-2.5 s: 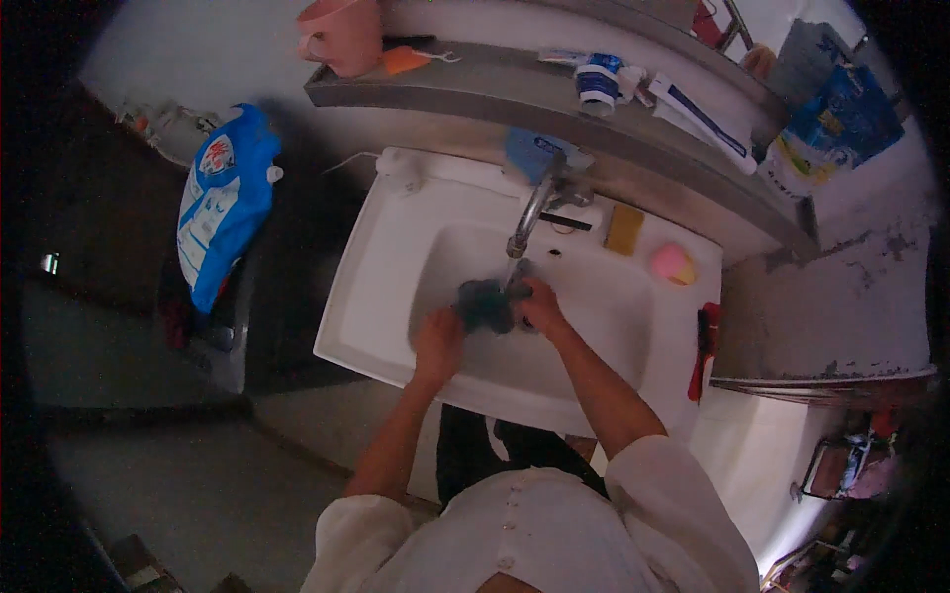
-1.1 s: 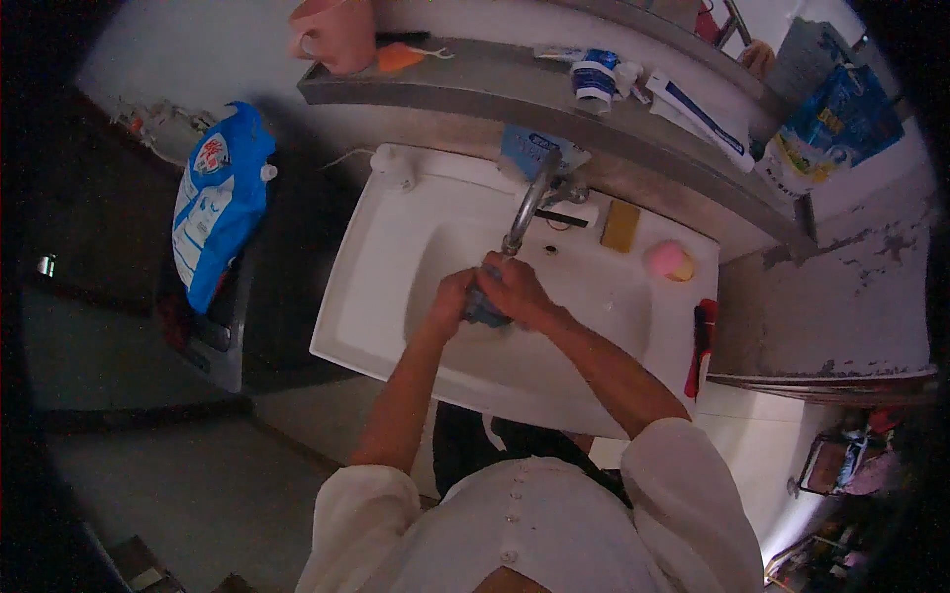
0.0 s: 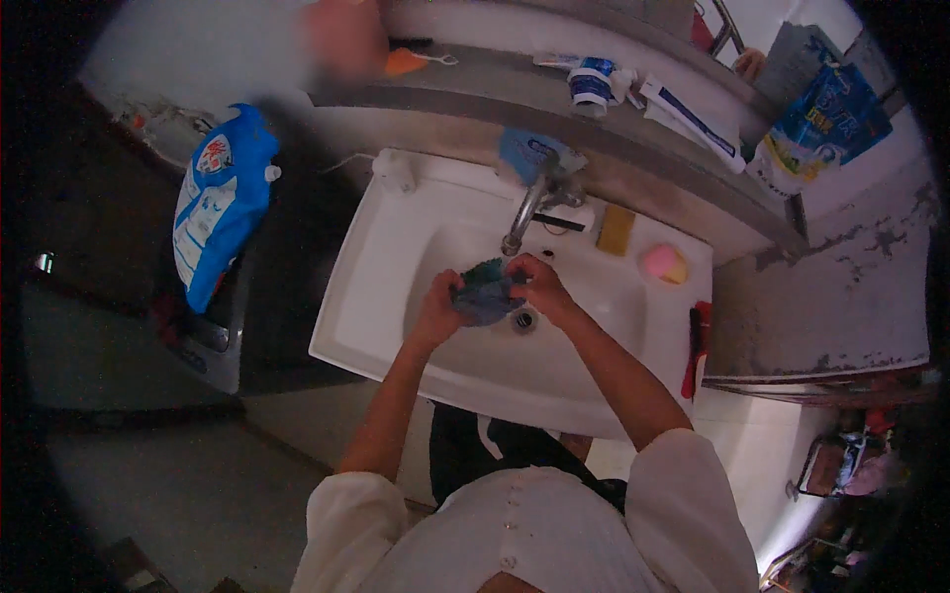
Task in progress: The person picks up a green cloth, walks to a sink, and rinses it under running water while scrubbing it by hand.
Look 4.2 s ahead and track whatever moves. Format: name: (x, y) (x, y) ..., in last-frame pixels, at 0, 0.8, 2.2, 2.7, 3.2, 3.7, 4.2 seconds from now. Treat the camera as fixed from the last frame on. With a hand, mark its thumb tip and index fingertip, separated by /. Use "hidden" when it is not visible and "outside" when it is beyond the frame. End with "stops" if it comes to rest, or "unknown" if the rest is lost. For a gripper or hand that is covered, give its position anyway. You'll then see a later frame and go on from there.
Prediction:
green cloth: (485, 274) (507, 269) (539, 299) (521, 272) (490, 267) (484, 295) (395, 296)
blue-grey cloth: (484, 304) (527, 301) (505, 291) (505, 291) (505, 291) (505, 291) (476, 331)
left hand: (473, 313)/(466, 285) (514, 286)/(510, 265) (531, 294)/(528, 285) (513, 274)/(513, 263) (502, 261)/(491, 260) (470, 261)/(470, 265) (390, 296)/(376, 274)
right hand: (507, 295)/(507, 276) (549, 268)/(547, 256) (536, 273)/(521, 278) (524, 256)/(507, 260) (502, 253)/(486, 259) (484, 263)/(483, 266) (484, 344)/(486, 329)

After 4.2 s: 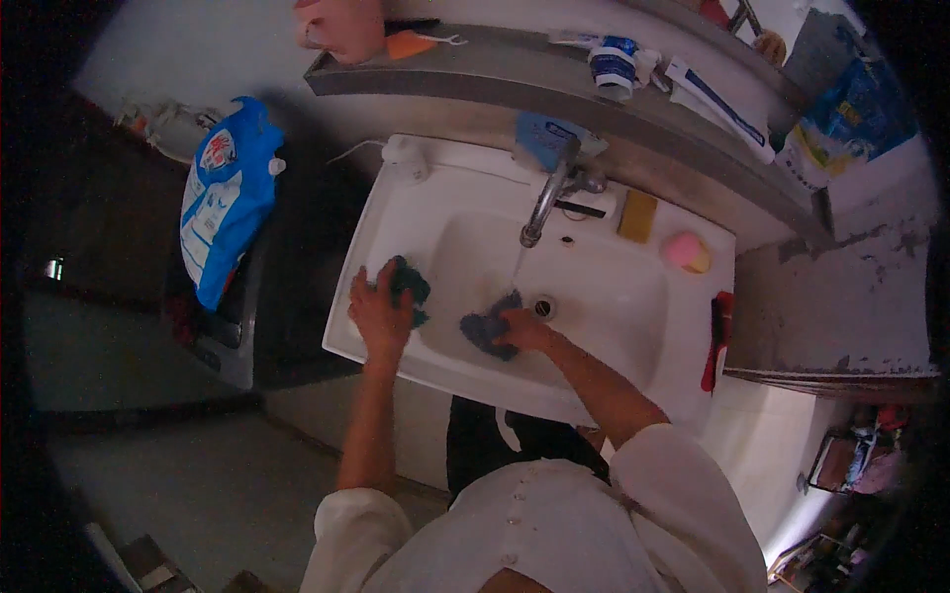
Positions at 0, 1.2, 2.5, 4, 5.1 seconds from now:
blue-grey cloth: (491, 326) (520, 311) (499, 260) (529, 281) (498, 317)
left hand: (401, 288)/(386, 266) (503, 243)/(507, 252) (493, 266)/(487, 261) (509, 284)/(504, 246) (448, 289)/(443, 256)
right hand: (500, 332)/(502, 317) (511, 242)/(505, 251) (522, 264)/(519, 251) (515, 298)/(504, 269) (538, 268)/(541, 260)

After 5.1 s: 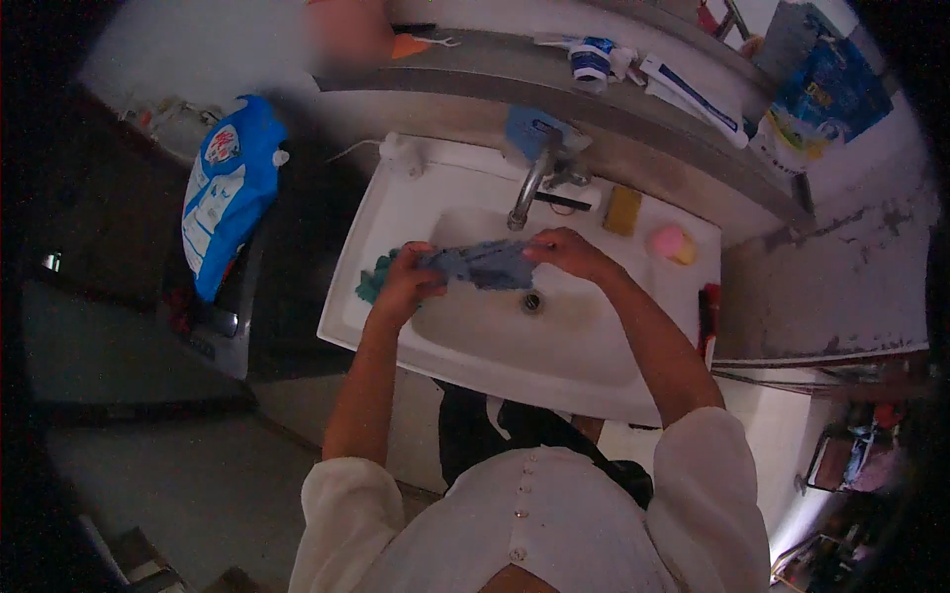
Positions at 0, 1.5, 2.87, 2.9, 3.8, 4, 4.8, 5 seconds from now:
green cloth: (380, 277) (380, 277) (380, 277) (380, 277) (385, 285) (407, 289) (459, 278) (459, 278)
blue-grey cloth: (481, 265) (512, 257) (523, 273) (524, 273) (501, 263) (495, 282) (480, 264) (477, 260)
left hand: (440, 279)/(435, 248) (509, 236)/(503, 235) (521, 276)/(518, 262) (523, 273)/(520, 259) (464, 280)/(459, 248) (433, 291)/(422, 264) (320, 304)/(326, 284) (228, 262)/(231, 252)
right hand: (526, 260)/(530, 254) (502, 285)/(504, 275) (533, 249)/(525, 242) (532, 251)/(526, 245) (513, 241)/(504, 239) (495, 262)/(494, 248) (457, 308)/(448, 304) (413, 268)/(413, 259)

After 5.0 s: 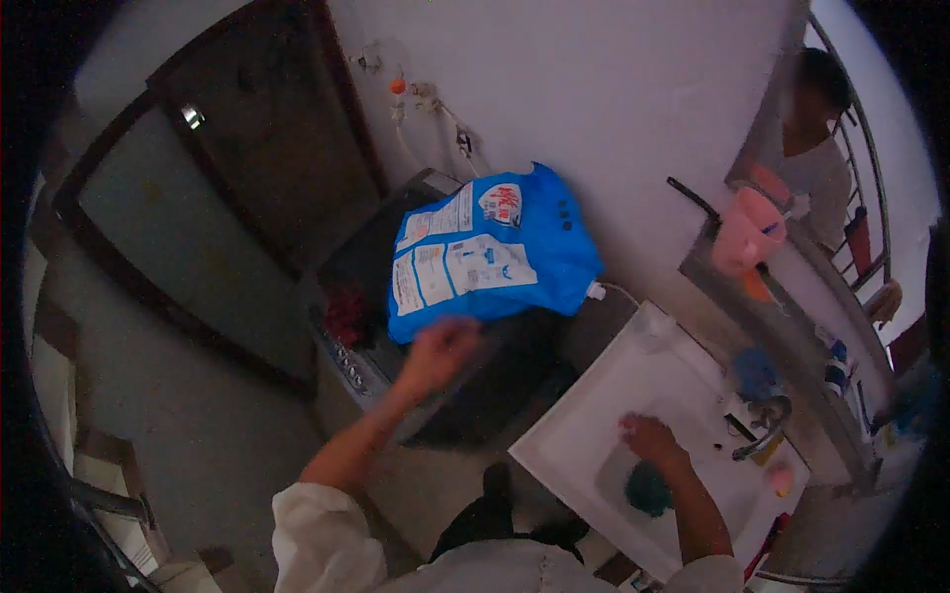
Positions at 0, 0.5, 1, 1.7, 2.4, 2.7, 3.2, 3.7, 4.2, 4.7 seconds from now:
large blue and white detergent bag: (490, 255) (501, 257) (478, 236) (477, 225) (477, 256) (477, 259) (470, 253) (480, 254) (469, 271) (469, 271)
left hand: (465, 338)/(467, 327) (414, 232)/(406, 249) (388, 197)/(390, 208) (393, 160)/(395, 167) (391, 223)/(393, 237) (380, 242)/(370, 246) (438, 280)/(437, 263) (437, 293)/(437, 276) (604, 418)/(617, 410) (626, 467)/(633, 458)
right hand: (615, 428)/(612, 417) (610, 280)/(595, 274) (604, 301)/(586, 294) (574, 324)/(566, 311) (597, 258)/(577, 248) (577, 245)/(557, 235) (574, 262)/(556, 251) (580, 354)/(571, 361) (640, 481)/(642, 477) (660, 506)/(655, 500)

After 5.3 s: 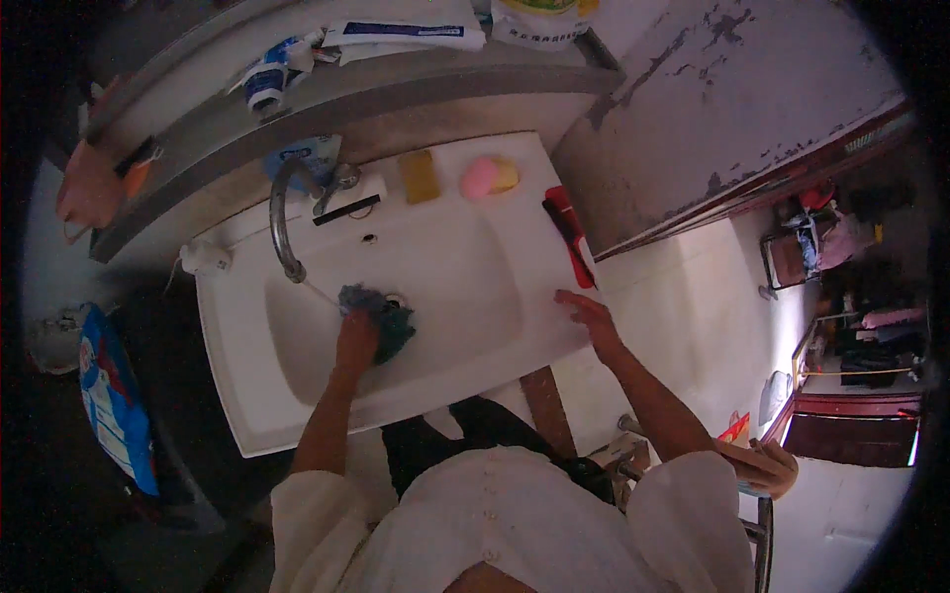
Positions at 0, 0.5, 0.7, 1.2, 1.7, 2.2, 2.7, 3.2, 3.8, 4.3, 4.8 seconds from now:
green cloth: (387, 331) (393, 327) (398, 328) (364, 327) (386, 316) (365, 326) (408, 320) (396, 328) (378, 340) (348, 308) (414, 295)
blue-grey cloth: (361, 301) (369, 300) (375, 300) (369, 302) (380, 295) (384, 295) (377, 303) (370, 311) (372, 307) (386, 327) (414, 331)
left hand: (373, 329)/(370, 317) (379, 325)/(363, 305) (382, 318)/(371, 309) (361, 299)/(354, 292) (382, 306)/(363, 299) (363, 293)/(360, 291) (429, 308)/(421, 302) (361, 293)/(346, 284) (351, 290)/(345, 289) (353, 327)/(334, 312) (460, 313)/(449, 312)
right hand: (576, 316)/(562, 299) (557, 303)/(550, 291) (450, 308)/(446, 303) (370, 301)/(357, 298) (413, 304)/(409, 313) (375, 296)/(366, 297) (422, 294)/(408, 309) (361, 274)/(349, 285) (354, 288)/(355, 295) (416, 320)/(418, 307) (415, 279)/(396, 290)

